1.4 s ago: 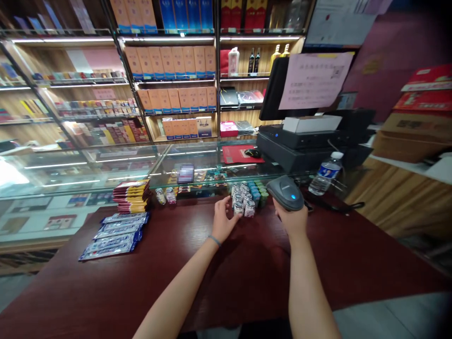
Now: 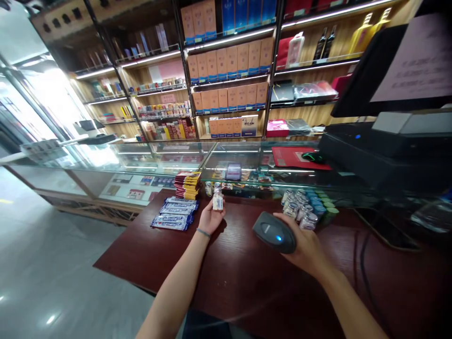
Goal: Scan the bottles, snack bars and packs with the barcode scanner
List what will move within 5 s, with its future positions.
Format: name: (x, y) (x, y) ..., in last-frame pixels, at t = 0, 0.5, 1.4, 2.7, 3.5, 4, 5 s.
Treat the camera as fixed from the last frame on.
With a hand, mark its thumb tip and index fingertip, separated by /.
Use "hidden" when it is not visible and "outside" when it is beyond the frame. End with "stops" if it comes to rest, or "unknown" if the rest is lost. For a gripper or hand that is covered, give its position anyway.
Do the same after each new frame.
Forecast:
gray handheld barcode scanner: (275, 233) (275, 235) (280, 233) (308, 219) (359, 215) (351, 215) (269, 240)
small white bottle: (218, 200) (218, 198) (207, 193) (208, 194) (210, 195) (210, 195) hidden
small white bottle: (290, 209) (290, 209) (290, 209) (290, 209) (290, 209) (280, 209) (218, 199)
left hand: (215, 200)/(218, 192) (215, 196)/(219, 193) (209, 200)/(205, 190) (214, 195)/(206, 186) (291, 218)/(292, 203) (283, 215)/(281, 202) (213, 198)/(213, 191)
right hand: (282, 240)/(275, 215) (283, 244)/(273, 227) (284, 241)/(276, 224) (303, 227)/(307, 213) (341, 220)/(350, 214) (335, 220)/(345, 211) (283, 249)/(272, 237)

